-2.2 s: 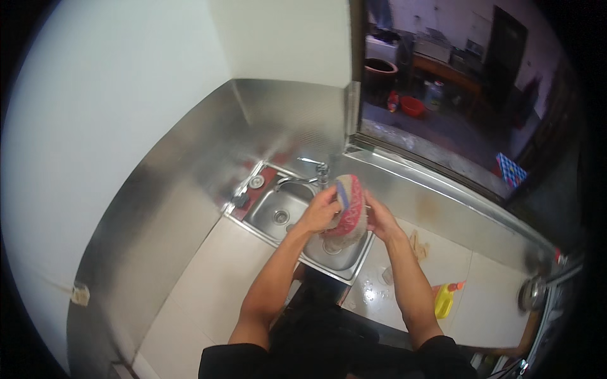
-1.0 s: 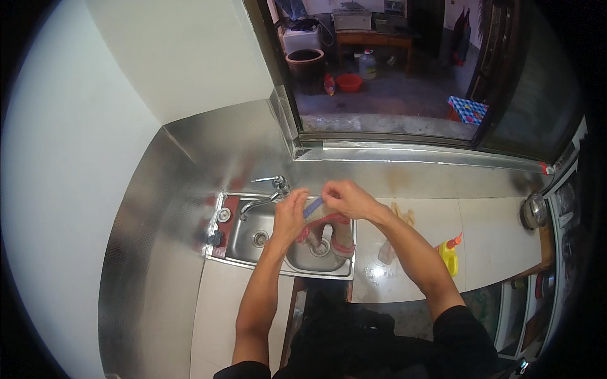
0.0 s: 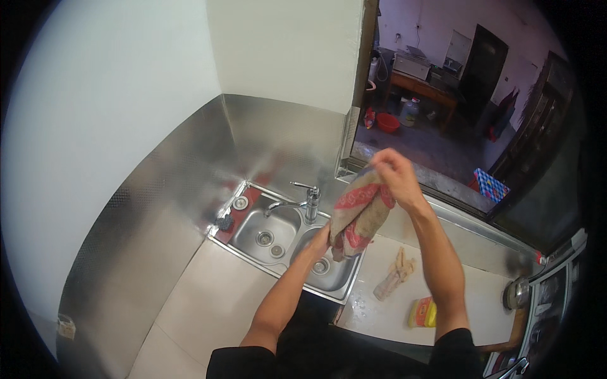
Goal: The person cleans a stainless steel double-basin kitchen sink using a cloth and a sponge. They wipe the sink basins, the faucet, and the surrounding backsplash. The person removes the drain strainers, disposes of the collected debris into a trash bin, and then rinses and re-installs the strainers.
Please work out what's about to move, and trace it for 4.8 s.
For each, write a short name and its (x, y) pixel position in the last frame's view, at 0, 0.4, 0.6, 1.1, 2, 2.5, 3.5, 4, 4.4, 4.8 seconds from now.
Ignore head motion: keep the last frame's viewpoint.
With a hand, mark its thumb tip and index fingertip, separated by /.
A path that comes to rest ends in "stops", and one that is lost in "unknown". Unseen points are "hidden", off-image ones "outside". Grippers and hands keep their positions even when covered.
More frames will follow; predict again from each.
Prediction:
beige towel with pink and blue stripes: (360, 213) (348, 217) (337, 215) (357, 214) (323, 237) (287, 253) (256, 256) (243, 124) (239, 149) (255, 148)
left hand: (334, 217)/(347, 218) (298, 212)/(296, 216) (280, 188)/(275, 192) (354, 237)/(366, 242) (271, 233)/(271, 229) (257, 246)/(260, 243) (213, 234)/(209, 235) (256, 125)/(239, 120) (260, 155)/(252, 148) (275, 158)/(267, 146)
right hand: (375, 166)/(372, 168) (398, 176)/(396, 176) (401, 187)/(398, 187) (405, 169)/(401, 167) (369, 220)/(370, 223) (319, 245)/(315, 240) (295, 234)/(301, 230) (319, 138)/(309, 133) (337, 144)/(333, 145) (343, 146)/(337, 143)

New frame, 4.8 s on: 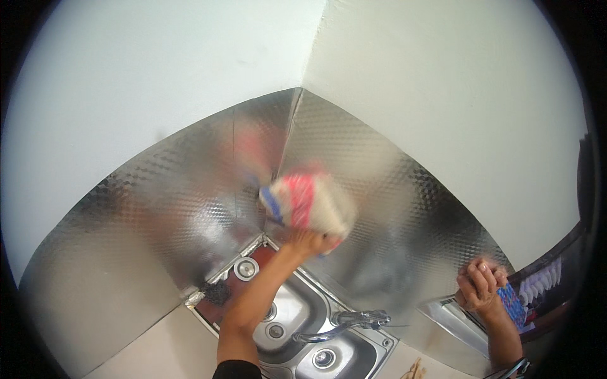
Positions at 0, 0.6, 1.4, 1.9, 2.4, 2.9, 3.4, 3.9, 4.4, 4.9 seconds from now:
beige towel with pink and blue stripes: (308, 204) (372, 226) (314, 191) (373, 208) (316, 228) (311, 211) (268, 247) (303, 225) (329, 269) (348, 297)
left hand: (337, 235)/(332, 210) (387, 243)/(385, 195) (349, 218)/(335, 186) (390, 252)/(404, 200) (340, 252)/(331, 217) (349, 242)/(332, 207) (292, 255)/(285, 251) (338, 256)/(336, 236) (326, 283)/(331, 271) (344, 293)/(353, 283)
right hand: (466, 283)/(464, 279) (467, 285)/(466, 279) (467, 283)/(466, 278) (461, 282)/(460, 276) (471, 283)/(468, 283) (474, 275)/(470, 274) (473, 276)/(469, 272) (479, 281)/(475, 277) (483, 283)/(480, 278) (486, 278)/(484, 275)

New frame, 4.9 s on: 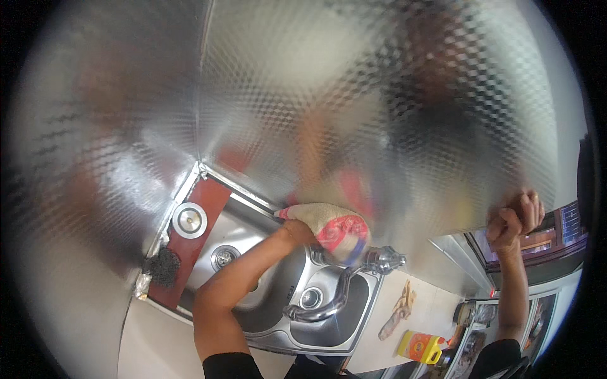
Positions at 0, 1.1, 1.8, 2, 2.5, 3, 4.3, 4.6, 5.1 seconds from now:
beige towel with pink and blue stripes: (330, 227) (296, 140) (429, 188) (421, 219) (498, 228) (412, 353) (443, 262) (465, 268) (414, 233)
left hand: (324, 223)/(332, 208) (354, 195)/(366, 176) (413, 214)/(433, 185) (417, 237)/(432, 227) (467, 270)/(490, 250) (421, 358)/(416, 346) (352, 352)/(344, 344) stops
right hand: (509, 208)/(510, 205) (494, 198)/(498, 208) (505, 279)/(509, 277) (485, 306)/(489, 302) (469, 338)/(479, 331) (419, 349)/(401, 339) (437, 273)/(445, 264) (452, 280)/(466, 272) (405, 259)/(411, 250)

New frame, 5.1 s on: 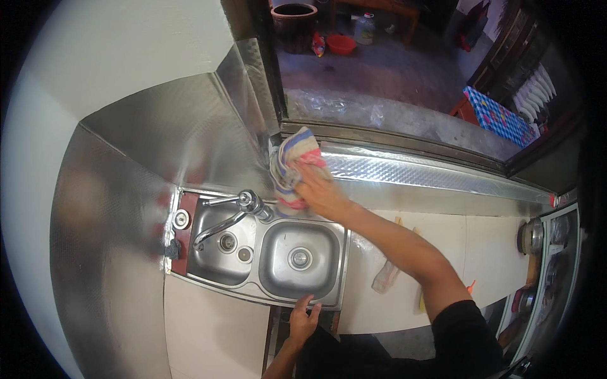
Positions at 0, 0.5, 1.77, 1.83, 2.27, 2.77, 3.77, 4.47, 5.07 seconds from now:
beige towel with pink and blue stripes: (297, 168) (318, 197) (306, 203) (305, 204) (308, 202) (329, 204) (377, 204) (326, 209) (337, 203)
left hand: (320, 304)/(313, 297) (318, 310)/(312, 302) (319, 324)/(315, 319) (320, 324)/(315, 318) (321, 326)/(317, 321) (316, 329)/(314, 325) (320, 331)/(315, 325) (305, 331)/(300, 327) (295, 326)/(291, 322)
right hand: (303, 195)/(301, 185) (325, 211)/(314, 202) (304, 204)/(289, 193) (312, 204)/(296, 196) (312, 210)/(300, 201) (329, 216)/(319, 209) (386, 211)/(372, 204) (318, 210)/(309, 201) (337, 217)/(334, 211)

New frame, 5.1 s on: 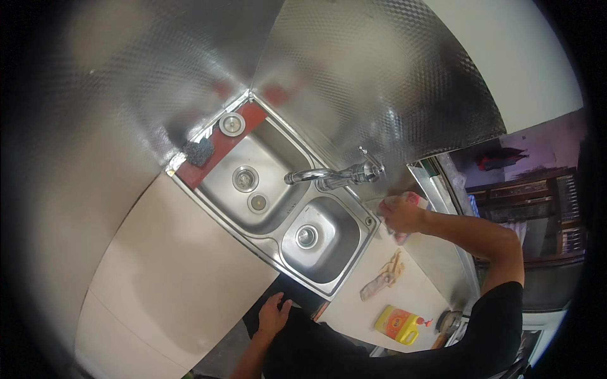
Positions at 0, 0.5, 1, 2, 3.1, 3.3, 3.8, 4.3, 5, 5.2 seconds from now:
beige towel with pink and blue stripes: (398, 214) (293, 108) (324, 88) (137, 114) (221, 114) (205, 97) (31, 257) outside (188, 373) (178, 337)
left hand: (290, 302)/(281, 295) (275, 310)/(267, 305) (263, 312)/(256, 306) unknown
right hand: (392, 224)/(390, 218) (320, 115)/(309, 110) (333, 88)/(326, 82) (143, 113)/(178, 89) (213, 93)/(210, 97) (190, 86)/(195, 90) (23, 264)/(35, 264) outside (195, 367)/(198, 363) (179, 359)/(176, 363)

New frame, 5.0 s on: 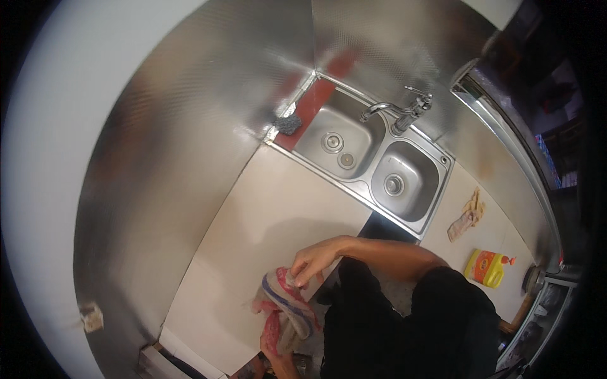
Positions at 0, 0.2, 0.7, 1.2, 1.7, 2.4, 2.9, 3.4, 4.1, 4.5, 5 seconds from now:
beige towel with pink and blue stripes: (285, 308) (281, 266) (259, 305) (254, 279) (277, 243) (289, 226) (283, 246) (284, 256) (299, 245) (297, 236) (290, 255)
round steel drain stopper: (332, 142) (332, 142) (332, 142) (332, 145) (326, 99) (320, 89) stops
round steel drain stopper: (347, 160) (347, 160) (347, 160) hidden hidden hidden (348, 156) (347, 162) (307, 98) stops
metal drain strainer basket: (332, 144) (332, 144) (332, 144) (332, 144) (332, 144) (332, 144) (332, 144) (332, 144) (332, 144) (349, 143) (329, 135)
left hand: (264, 324)/(270, 310) (252, 306)/(269, 293) (260, 313)/(257, 310) (269, 275)/(255, 278) (312, 250)/(281, 238) (327, 256)/(316, 222) (321, 267)/(308, 232) (324, 275)/(294, 251) (328, 269)/(318, 233) (321, 265)/(317, 229) (317, 269)/(296, 242)
right hand: (294, 290)/(297, 292) (279, 282)/(275, 289) (297, 176)/(294, 177) (333, 145)/(333, 143) (328, 98)/(333, 97) (338, 161)/(338, 162) (346, 151)/(348, 150) (348, 154)/(350, 157) (322, 139)/(321, 137) (347, 149)/(349, 146) (334, 143)/(335, 144)

